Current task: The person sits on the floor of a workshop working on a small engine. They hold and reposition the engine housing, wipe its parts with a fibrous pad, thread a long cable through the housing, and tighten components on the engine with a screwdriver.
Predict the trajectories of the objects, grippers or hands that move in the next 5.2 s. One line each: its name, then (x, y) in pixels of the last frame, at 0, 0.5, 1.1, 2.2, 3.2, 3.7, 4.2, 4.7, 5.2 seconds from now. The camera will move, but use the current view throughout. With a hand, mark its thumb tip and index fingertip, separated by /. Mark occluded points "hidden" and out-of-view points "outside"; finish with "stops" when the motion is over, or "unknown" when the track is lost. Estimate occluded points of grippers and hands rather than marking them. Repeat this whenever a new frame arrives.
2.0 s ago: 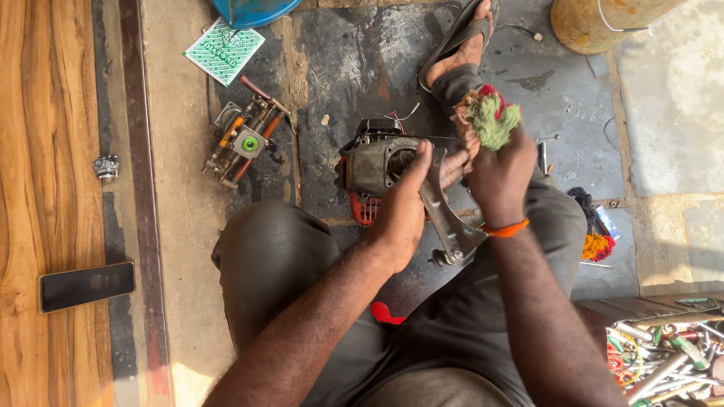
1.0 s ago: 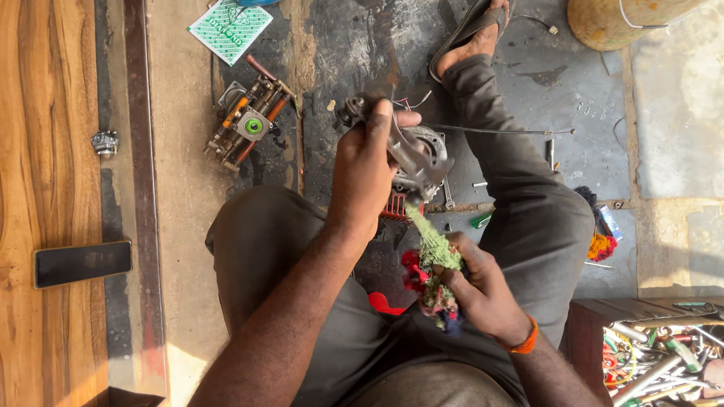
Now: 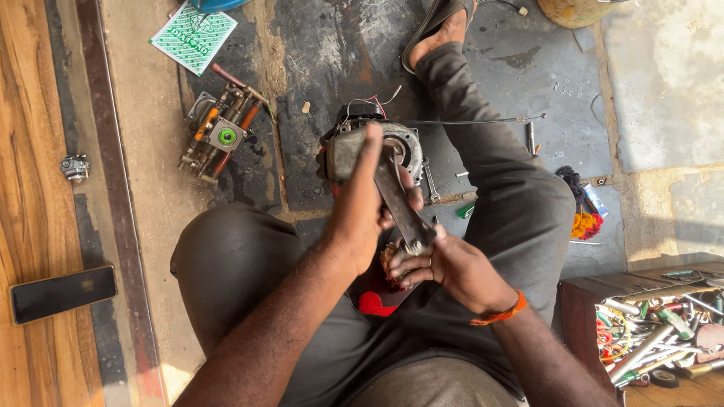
metal mounting bracket: (399, 203) (450, 241) (435, 166) (433, 164) (435, 162) (435, 151) (436, 149) (436, 145) (436, 142)
left hand: (365, 132)/(401, 176) (444, 182)/(465, 224) (441, 205)/(452, 211) (431, 181)/(449, 188) (439, 185)/(453, 192) (442, 191)/(453, 192) (441, 192)/(449, 189) (443, 195)/(448, 185) (442, 194)/(454, 190)
right hand: (437, 231)/(405, 243) (473, 258)/(440, 262) (438, 177)/(431, 183) (449, 222)/(457, 210) (443, 174)/(444, 167) (425, 183)/(432, 172) (426, 187)/(427, 174) (425, 183)/(438, 172) (427, 187)/(427, 173)

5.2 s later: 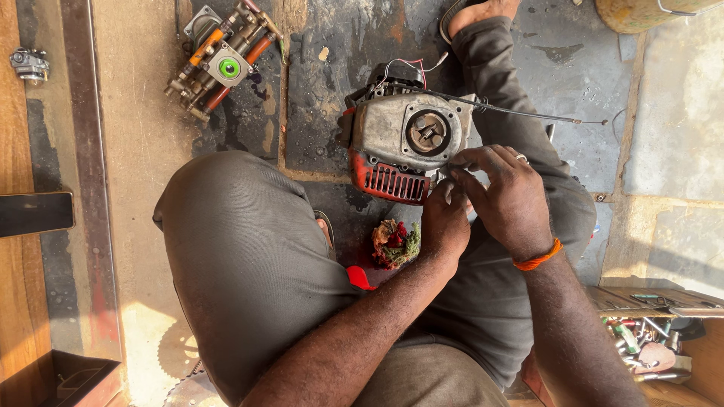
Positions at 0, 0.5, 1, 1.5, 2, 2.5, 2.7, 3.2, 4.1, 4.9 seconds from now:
right hand: (455, 178)/(459, 162) (453, 169)/(478, 154) (457, 170)/(472, 162) (457, 175)/(471, 151) (458, 173)/(465, 164) (454, 179)/(461, 162) (458, 173)/(463, 165) (451, 177)/(463, 161) (450, 177)/(464, 156) (451, 177)/(467, 162)

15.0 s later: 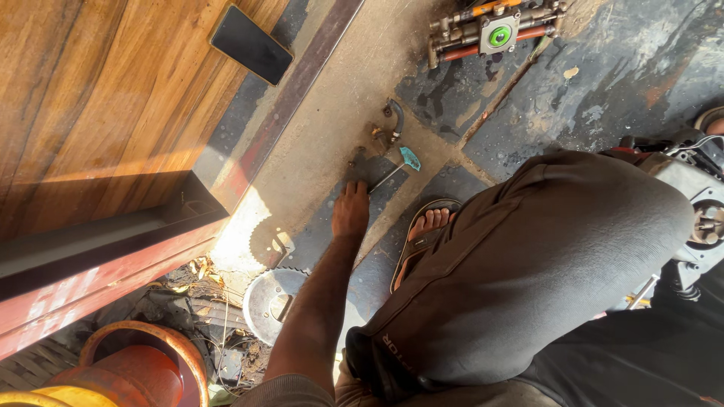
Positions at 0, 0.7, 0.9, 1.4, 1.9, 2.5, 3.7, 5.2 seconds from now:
left hand: (367, 193)/(364, 184) (351, 190)/(352, 191) (348, 179)/(351, 190) (367, 190)/(360, 185) (358, 192)/(348, 193) (367, 199)/(360, 192) (723, 106)/outside outside
right hand: (682, 325)/(693, 337) (670, 320)/(678, 332) (668, 314)/(676, 326) (667, 309)/(684, 315) (489, 282)/(511, 269) (506, 278)/(517, 264) outside outside

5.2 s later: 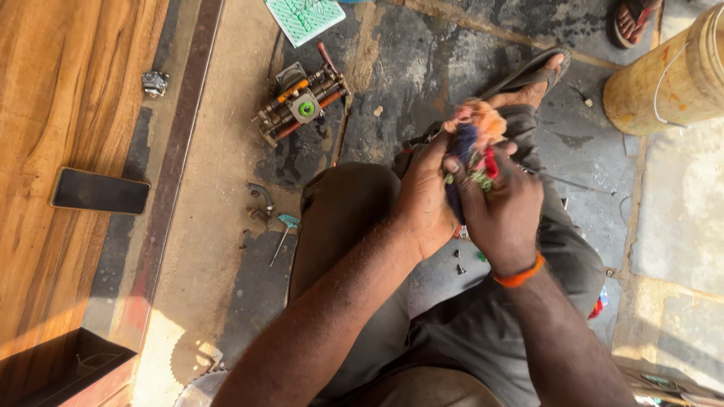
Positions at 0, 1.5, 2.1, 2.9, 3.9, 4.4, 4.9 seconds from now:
multicoloured fibrous cleaning rag: (473, 145) (464, 168) (411, 277) (401, 271) stops
long thin black cable: (553, 178) (553, 178) (553, 178) (553, 178) (533, 160) (503, 150) (521, 152)
left hand: (445, 118)/(488, 118) (470, 180)/(467, 162) (360, 109)/(453, 119) (418, 140)/(484, 168) (492, 148)/(476, 147) (475, 161)/(466, 142) (492, 151)/(477, 127)
right hand: (454, 166)/(477, 170) (491, 202)/(488, 159) (422, 294)/(424, 261) (453, 231)/(451, 205) (522, 189)/(525, 176) (530, 154)/(526, 151) (536, 191)/(531, 188)

